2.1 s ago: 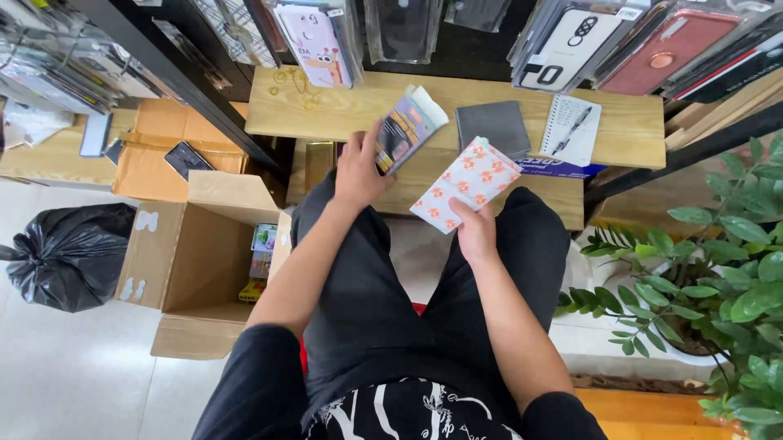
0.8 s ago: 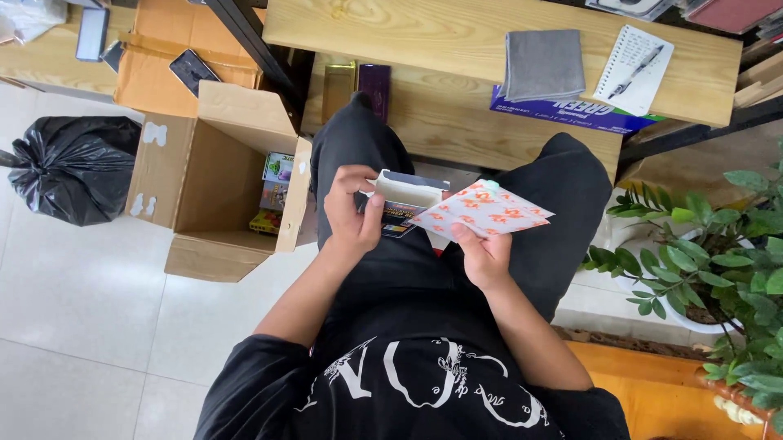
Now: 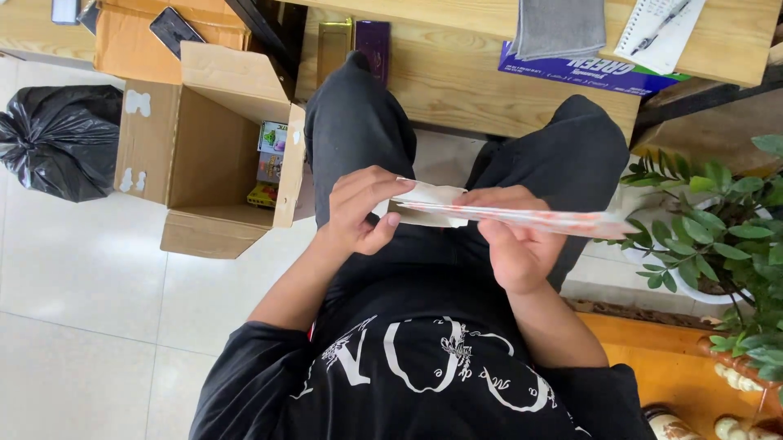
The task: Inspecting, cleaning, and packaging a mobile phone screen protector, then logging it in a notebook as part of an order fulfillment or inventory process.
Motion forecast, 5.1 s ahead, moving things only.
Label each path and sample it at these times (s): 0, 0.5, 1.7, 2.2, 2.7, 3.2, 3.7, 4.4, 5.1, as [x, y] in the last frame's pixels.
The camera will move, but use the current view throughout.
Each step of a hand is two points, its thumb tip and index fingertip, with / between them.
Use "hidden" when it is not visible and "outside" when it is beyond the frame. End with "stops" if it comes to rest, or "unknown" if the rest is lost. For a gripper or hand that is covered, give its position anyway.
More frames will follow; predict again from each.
tempered glass box with gorilla print: [426, 210] [422, 187] [412, 187] [413, 190] [412, 193] [413, 193] [411, 191] [402, 199] [405, 191]
white and orange screen protector sleeves: [514, 218] [468, 197] [419, 177] hidden hidden hidden hidden hidden hidden
left hand: [394, 215]/[413, 185] [400, 198]/[422, 164] [383, 172]/[392, 153] [400, 200]/[409, 181] [406, 190]/[406, 190] [407, 187]/[414, 182] [405, 191]/[412, 188] [392, 205]/[405, 201] [394, 198]/[398, 199]
right hand: [480, 221]/[487, 214] [443, 200]/[451, 189] [445, 190]/[450, 173] [439, 193]/[454, 179] [441, 196]/[448, 192] [444, 195]/[441, 187] [443, 196]/[439, 187] [431, 205]/[430, 196] [431, 201]/[425, 191]

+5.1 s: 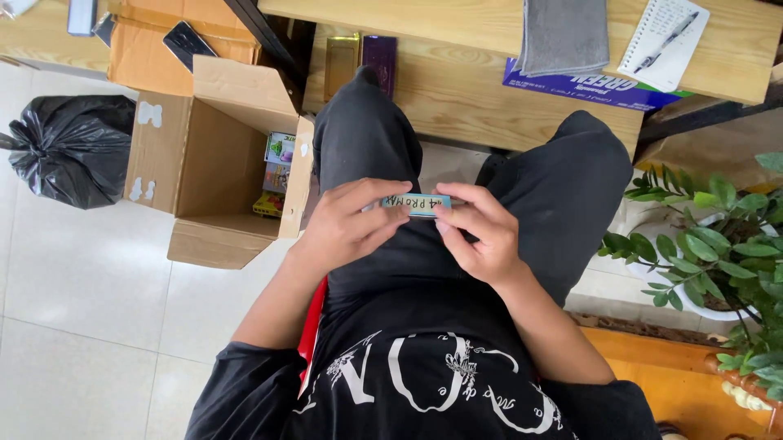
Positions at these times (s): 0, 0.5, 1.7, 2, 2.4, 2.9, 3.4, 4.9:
tempered glass box with gorilla print: [412, 207] [416, 205] [457, 186] [434, 145] [461, 126] [457, 119] [446, 113] [450, 55]
small spiral notebook: [664, 43] [664, 43] [664, 43] [664, 43] [664, 43] [664, 43] [664, 43] [586, 102]
clear ballpoint pen: [667, 42] [667, 42] [667, 42] [667, 42] [667, 42] [667, 42] [667, 42] [610, 100]
left hand: [402, 214]/[406, 214] [404, 207]/[404, 209] [458, 203]/[427, 125] [398, 97]/[461, 71] [429, 83]/[495, 66] [430, 75]/[489, 74] [415, 76]/[467, 63] [431, 15]/[454, 24]
right hand: [438, 217]/[432, 207] [436, 211]/[428, 206] [467, 210]/[484, 180] [547, 195]/[561, 169] [551, 190]/[576, 159] [532, 155]/[567, 128] [613, 89]/[641, 78] [599, 141]/[603, 129]

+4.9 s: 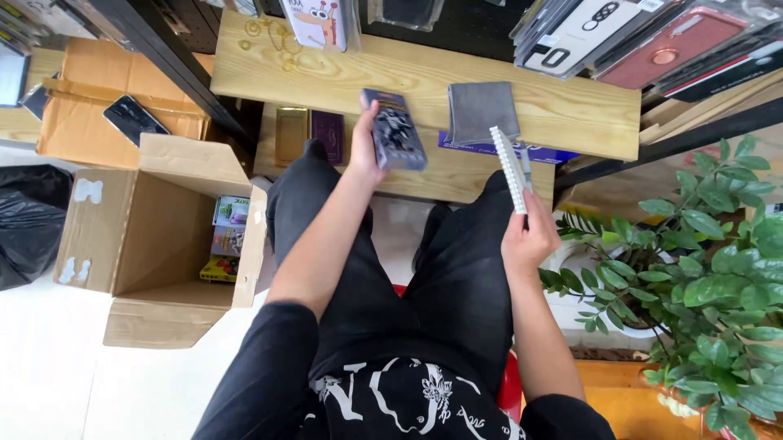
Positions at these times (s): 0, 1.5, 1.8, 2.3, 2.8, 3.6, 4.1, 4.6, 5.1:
tempered glass box with gorilla print: [394, 130] [390, 106] stops
small spiral notebook: [509, 170] [425, 171] [423, 206] [432, 230] [429, 241] [420, 253] [427, 262] stops
clear ballpoint pen: [526, 169] [503, 256] [541, 268] [528, 285] [536, 305] [462, 318] [448, 331] [448, 331] [455, 332]
left hand: [375, 97]/[394, 102] [388, 143]/[438, 140] [384, 183]/[438, 174] [389, 205]/[453, 201] [387, 215]/[449, 206] [375, 232]/[441, 214] [373, 247]/[450, 229] stops
right hand: [523, 200]/[525, 190] [522, 252]/[509, 246] [596, 264]/[535, 277] [561, 291]/[533, 281] [595, 275]/[530, 276] [413, 288]/[421, 288] [408, 294]/[417, 296] [409, 291]/[417, 295] [415, 297]/[424, 299]

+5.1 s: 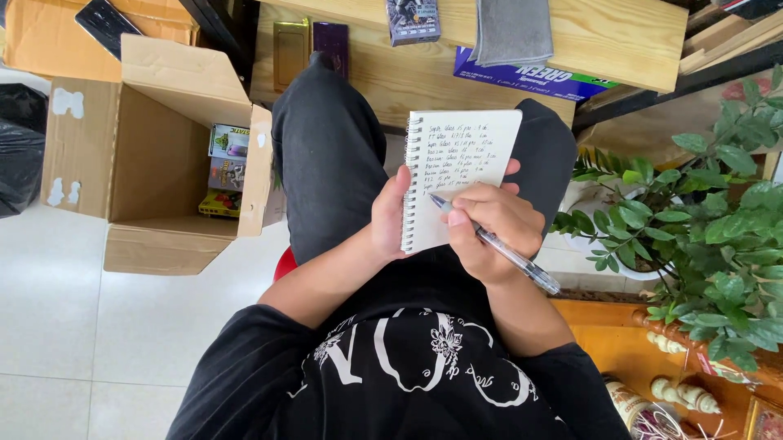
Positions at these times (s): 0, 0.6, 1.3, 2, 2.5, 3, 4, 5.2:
left hand: [399, 159]/[486, 149] [397, 160]/[486, 149] [400, 166]/[480, 149] [400, 163]/[476, 144] [400, 164]/[477, 146] [399, 164]/[474, 140] [388, 164]/[464, 145] [391, 167]/[457, 160]

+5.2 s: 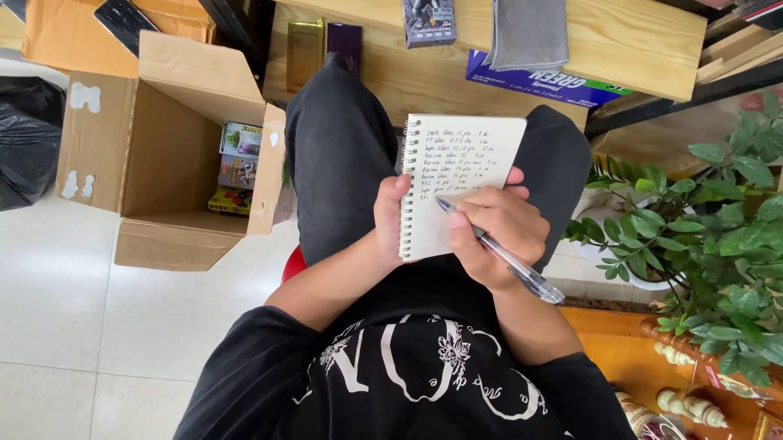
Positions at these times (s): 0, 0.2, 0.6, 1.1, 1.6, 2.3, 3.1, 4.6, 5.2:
clear ballpoint pen: [499, 249] [498, 247] [502, 247] [506, 252] [506, 254] [507, 254] [516, 253] [525, 247] [517, 249]
left hand: [401, 167]/[469, 161] [401, 165]/[468, 163] [403, 165]/[470, 164] [407, 171]/[467, 162] [406, 172]/[467, 163] [407, 173]/[469, 165] [410, 173]/[483, 156] [408, 173]/[489, 145] [408, 174]/[489, 150]
right hand: [448, 209]/[457, 216] [449, 208]/[458, 215] [453, 207]/[461, 214] [456, 208]/[467, 222] [457, 210]/[465, 222] [457, 209]/[469, 222] [465, 207]/[477, 224] stops

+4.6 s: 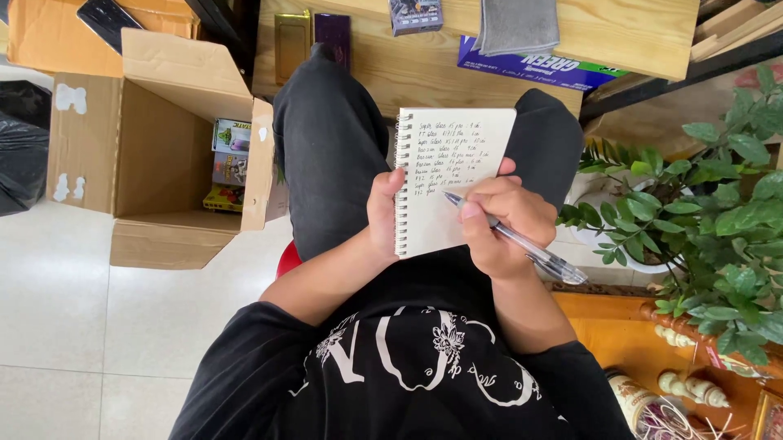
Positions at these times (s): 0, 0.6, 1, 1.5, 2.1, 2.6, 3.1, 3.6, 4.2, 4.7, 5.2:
right hand: [459, 201]/[472, 210] [455, 198]/[467, 214] [455, 199]/[468, 215] [459, 196]/[472, 215] [462, 195]/[474, 214] [468, 197]/[478, 217] [465, 198]/[477, 219] [470, 194]/[480, 217] [471, 190]/[482, 219] [474, 193]/[489, 220] [471, 193]/[483, 215]

